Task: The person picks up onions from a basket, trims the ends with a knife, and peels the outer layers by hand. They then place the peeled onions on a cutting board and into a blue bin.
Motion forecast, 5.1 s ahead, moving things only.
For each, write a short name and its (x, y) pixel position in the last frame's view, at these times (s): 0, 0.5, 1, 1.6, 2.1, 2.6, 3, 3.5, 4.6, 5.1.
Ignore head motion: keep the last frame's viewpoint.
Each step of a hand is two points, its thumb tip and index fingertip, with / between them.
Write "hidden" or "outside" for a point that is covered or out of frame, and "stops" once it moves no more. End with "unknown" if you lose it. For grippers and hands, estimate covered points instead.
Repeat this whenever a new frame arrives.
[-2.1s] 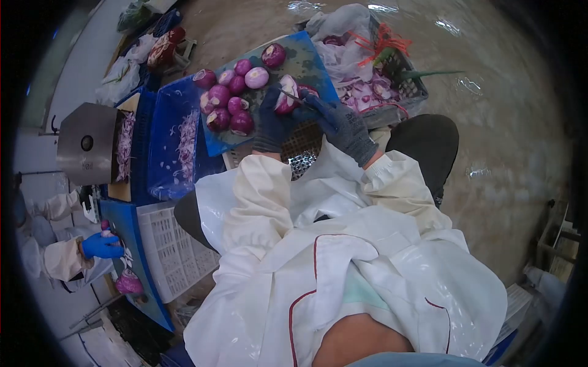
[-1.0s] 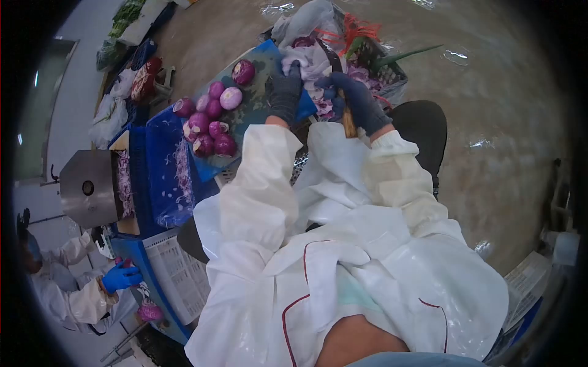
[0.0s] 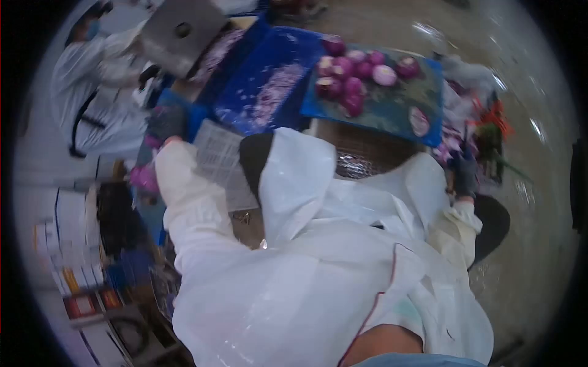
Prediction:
knife with wooden handle: (462, 156) (454, 148) (446, 131) (439, 136) (459, 135) (454, 164) (451, 147) (418, 108) (456, 156) (446, 135)
red onion half: (156, 124) (182, 120) (182, 120) hidden hidden hidden hidden hidden hidden hidden
red onion half: (419, 120) (419, 120) (419, 108) (435, 130) (446, 110) (424, 93) (255, 71) (399, 82) hidden (169, 116)
left hand: (178, 102)/(170, 106) (420, 121)/(432, 108) (425, 101)/(429, 109) (439, 127)/(441, 131) (451, 103)/(453, 108) (419, 82)/(428, 88) (241, 67)/(269, 60) (384, 63)/(405, 80) (180, 94)/(170, 91) (338, 87)/(326, 81)
right hand: (454, 152)/(460, 142) (449, 150)/(454, 144) (445, 144)/(438, 141) (438, 144)/(428, 146) (457, 147)/(463, 134) (458, 154)/(460, 152) (449, 140)/(449, 136) (436, 136)/(438, 100) (453, 151)/(459, 137) (441, 144)/(451, 130)

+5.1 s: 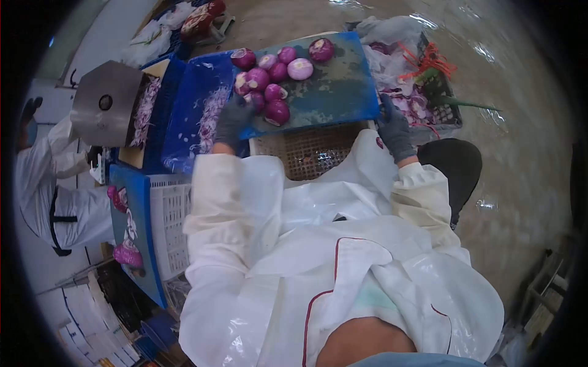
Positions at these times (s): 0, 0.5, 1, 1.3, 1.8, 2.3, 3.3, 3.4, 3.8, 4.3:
knife with wooden handle: (380, 103) (370, 107) (339, 110) (329, 111) (338, 131) (350, 114) (419, 114) (409, 111) (403, 113) (389, 117)
red onion: (277, 112) (330, 99) (329, 101) (327, 101) (327, 100) (317, 104) (195, 109) (141, 137) (119, 195) (129, 196)
left hand: (254, 104)/(243, 102) (330, 88)/(317, 86) (321, 93)/(317, 101) (320, 94)/(316, 99) (321, 97)/(315, 101) (325, 107)/(317, 88) (207, 99)/(200, 84) (155, 122)/(147, 112) (137, 155)/(128, 162) (346, 94)/(351, 81)
right hand: (379, 114)/(384, 96) (370, 121)/(372, 106) (341, 124)/(346, 116) (330, 128)/(332, 122) (345, 151)/(348, 144) (354, 130)/(354, 117) (409, 114)/(415, 100) (402, 112)/(407, 96) (395, 119)/(400, 103) (388, 125)/(392, 113)

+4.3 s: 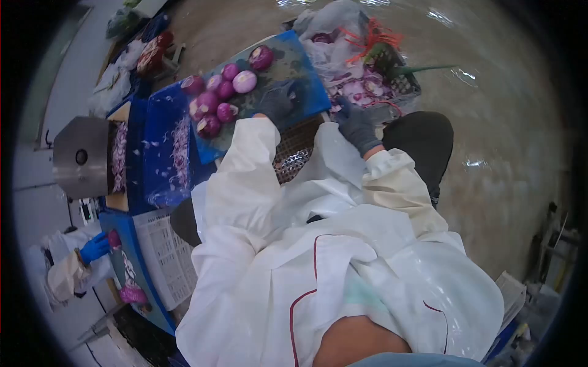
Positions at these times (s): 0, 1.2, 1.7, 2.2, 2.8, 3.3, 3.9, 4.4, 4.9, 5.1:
knife with wooden handle: (338, 104) (323, 87) (339, 77) (359, 61) (372, 61) (380, 64) (373, 60) (369, 89) (362, 93) (366, 102)
red onion half: (292, 94) (303, 83) (312, 74) (327, 60) (343, 56) (362, 63) (348, 39) (285, 46) hidden hidden
left hand: (290, 94)/(292, 80) (306, 78)/(306, 78) (310, 53)/(328, 63) (326, 44)/(340, 53) (342, 41)/(354, 50) (369, 46)/(376, 56) (341, 22)/(345, 26) (264, 40)/(276, 35) (106, 226)/(102, 223) (110, 226)/(107, 232)
right hand: (339, 112)/(340, 99) (330, 107)/(326, 87) (345, 93)/(334, 95) (362, 83)/(362, 69) (368, 78)/(366, 68) (377, 75)/(364, 78) (370, 69)/(368, 60) (360, 79)/(358, 73) (353, 88)/(352, 86) (355, 96)/(356, 87)

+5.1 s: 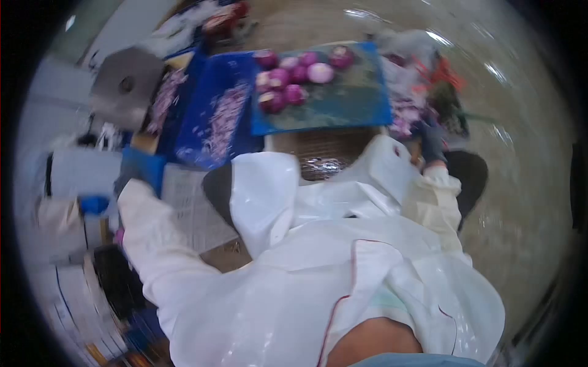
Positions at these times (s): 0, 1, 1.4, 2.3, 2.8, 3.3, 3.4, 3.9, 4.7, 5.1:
knife with wooden handle: (424, 130) (383, 120) (383, 120) (365, 112) (359, 102) (369, 132) (376, 127) (383, 118) (394, 111) (406, 107)
pale purple onion: (320, 73) (328, 74) (338, 82) (356, 100) (356, 99) (358, 100) (357, 100) (340, 98) (390, 111) (398, 98)
left hand: (134, 161)/(128, 166) (330, 80)/(318, 64) (340, 80)/(333, 71) (350, 98)/(344, 93) (350, 98)/(346, 93) (355, 100)/(349, 96) (355, 102)/(350, 96) (341, 98)/(341, 90) (391, 121)/(394, 102) (396, 107)/(396, 86)
right hand: (417, 121)/(420, 114) (378, 136)/(385, 123) (377, 133)/(383, 123) (361, 116)/(365, 118) (361, 114)/(364, 116) (373, 150)/(376, 151) (374, 147)/(376, 150) (381, 128)/(374, 131) (393, 125)/(383, 134) (403, 122)/(400, 115)

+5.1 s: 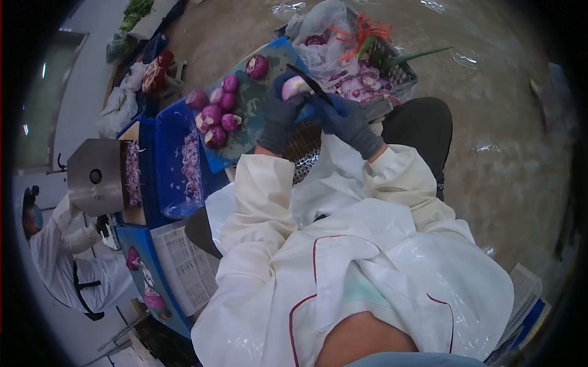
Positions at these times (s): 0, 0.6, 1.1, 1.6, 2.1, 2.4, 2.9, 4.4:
knife with wooden handle: (317, 89) (336, 76) (364, 109) (355, 106) (356, 95) (355, 94) (310, 97) (346, 69)
pale purple onion: (295, 89) (325, 69) (261, 78) (159, 190) (125, 253) stops
pale purple onion half: (314, 95) (314, 95) (314, 95) (314, 95) (314, 95) (305, 92) (288, 85) (312, 62)
left hand: (306, 95)/(299, 74) (331, 75)/(326, 58) (259, 78)/(264, 66) (126, 232)/(123, 232) (252, 99)/(244, 91) (326, 89)/(315, 81) (274, 77)/(290, 79) (299, 53)/(310, 57)
right hand: (320, 105)/(316, 100) (339, 90)/(339, 73) (360, 88)/(357, 87) (348, 89)/(344, 87) (345, 92)/(347, 85) (345, 92)/(345, 90) (316, 108)/(310, 91) (341, 78)/(338, 75)

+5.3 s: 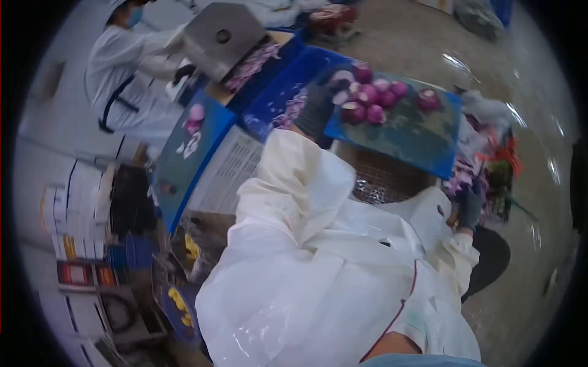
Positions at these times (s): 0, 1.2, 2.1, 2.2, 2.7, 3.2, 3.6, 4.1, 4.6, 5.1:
knife with wooden handle: (464, 195) (453, 167) (422, 143) (422, 143) (413, 148) (420, 179) (435, 158) (441, 158) (460, 160) (483, 191)
pale purple onion half: (342, 83) (187, 127) stops
red onion: (367, 95) (364, 94) (414, 138) (414, 137) (411, 138) (405, 135) (415, 143) (432, 163) (453, 147) (466, 148)
left hand: (326, 74)/(328, 67) (382, 101)/(375, 81) (410, 116)/(403, 124) (410, 116)/(404, 124) (406, 118)/(402, 126) (409, 139)/(401, 127) (420, 151)/(422, 131) (435, 171)/(441, 154) (460, 159)/(463, 145) (472, 159)/(473, 143)
right hand: (463, 187)/(467, 178) (445, 179)/(454, 165) (421, 156)/(425, 152) (420, 155)/(424, 152) (412, 164)/(414, 163) (415, 194)/(415, 196) (431, 172)/(425, 167) (436, 176)/(429, 178) (459, 184)/(468, 164) (482, 182)/(481, 179)

